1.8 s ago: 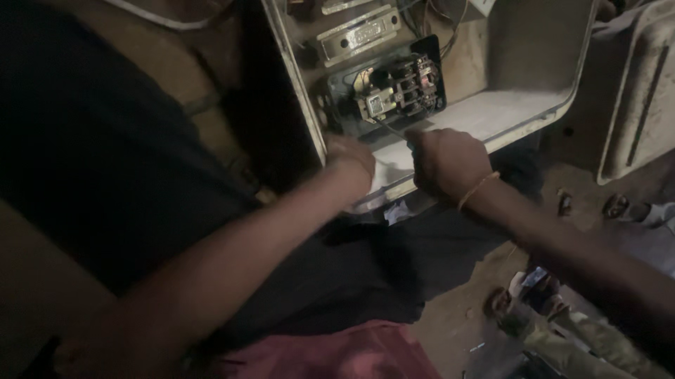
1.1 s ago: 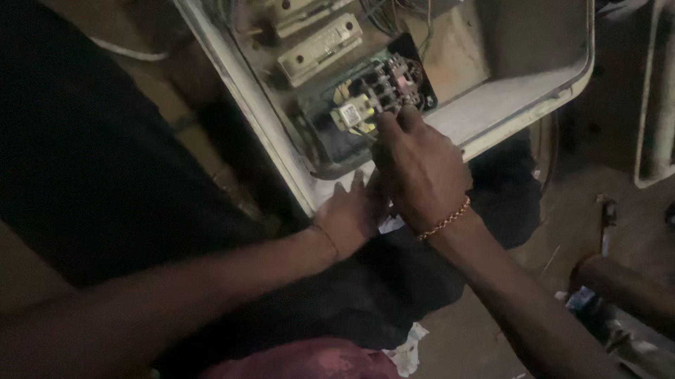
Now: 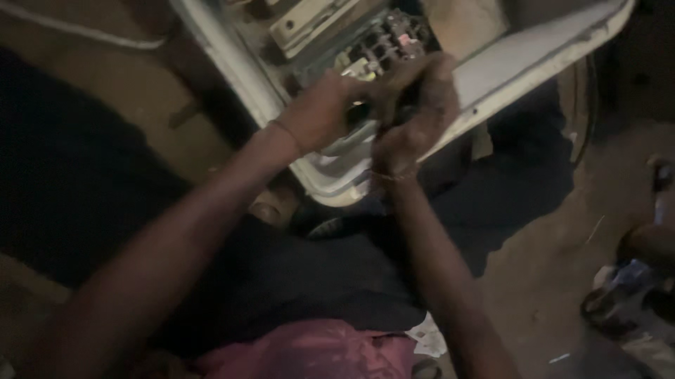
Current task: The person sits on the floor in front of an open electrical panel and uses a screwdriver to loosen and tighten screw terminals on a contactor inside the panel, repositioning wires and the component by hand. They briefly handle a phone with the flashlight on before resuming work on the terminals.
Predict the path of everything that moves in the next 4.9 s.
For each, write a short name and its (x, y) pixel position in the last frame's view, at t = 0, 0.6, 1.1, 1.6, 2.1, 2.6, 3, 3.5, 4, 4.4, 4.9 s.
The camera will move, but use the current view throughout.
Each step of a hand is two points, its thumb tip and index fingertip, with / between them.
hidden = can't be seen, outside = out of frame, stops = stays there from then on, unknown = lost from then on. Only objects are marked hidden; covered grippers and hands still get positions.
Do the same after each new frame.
green-handled screwdriver: (367, 100) (370, 100) (392, 111) (383, 103) (386, 96) (379, 103) (379, 100) (383, 100) (387, 94) (381, 102) (384, 101)
left hand: (361, 106)/(385, 95) (368, 100)/(380, 86) (383, 114)/(393, 99) (381, 100)/(386, 96) (371, 93)/(383, 90) (354, 100)/(377, 96) (358, 96)/(386, 90) (365, 95)/(389, 92) (371, 93)/(379, 93) (383, 100)/(383, 102) (375, 98)/(387, 95)
right hand: (435, 89)/(401, 80) (377, 122)/(394, 85) (381, 130)/(408, 93) (378, 114)/(385, 92) (381, 124)/(392, 83) (397, 127)/(384, 95) (401, 129)/(395, 89) (398, 105)/(398, 87) (386, 107)/(382, 96) (379, 116)/(391, 100) (396, 119)/(398, 95)

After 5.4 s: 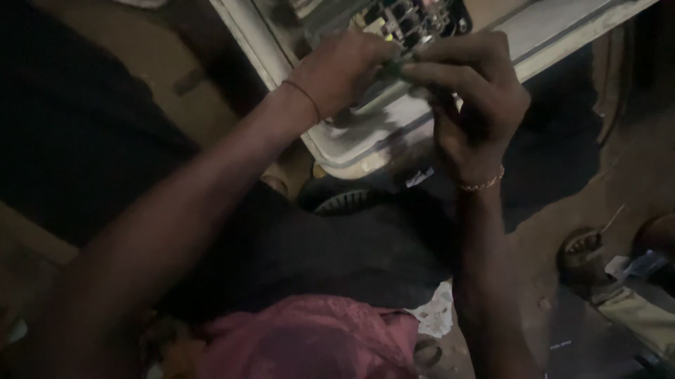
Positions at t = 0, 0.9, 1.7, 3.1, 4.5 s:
green-handled screwdriver: (393, 69) (403, 61) (408, 68) (408, 65) (402, 75)
left hand: (378, 63)/(400, 63) (383, 62)/(393, 64) (386, 65)/(393, 64) (390, 66)/(389, 65) (384, 76)/(392, 74)
right hand: (422, 82)/(412, 54) (425, 75)/(423, 42) (441, 86)/(430, 40) (416, 76)/(433, 53) (409, 94)/(420, 82)

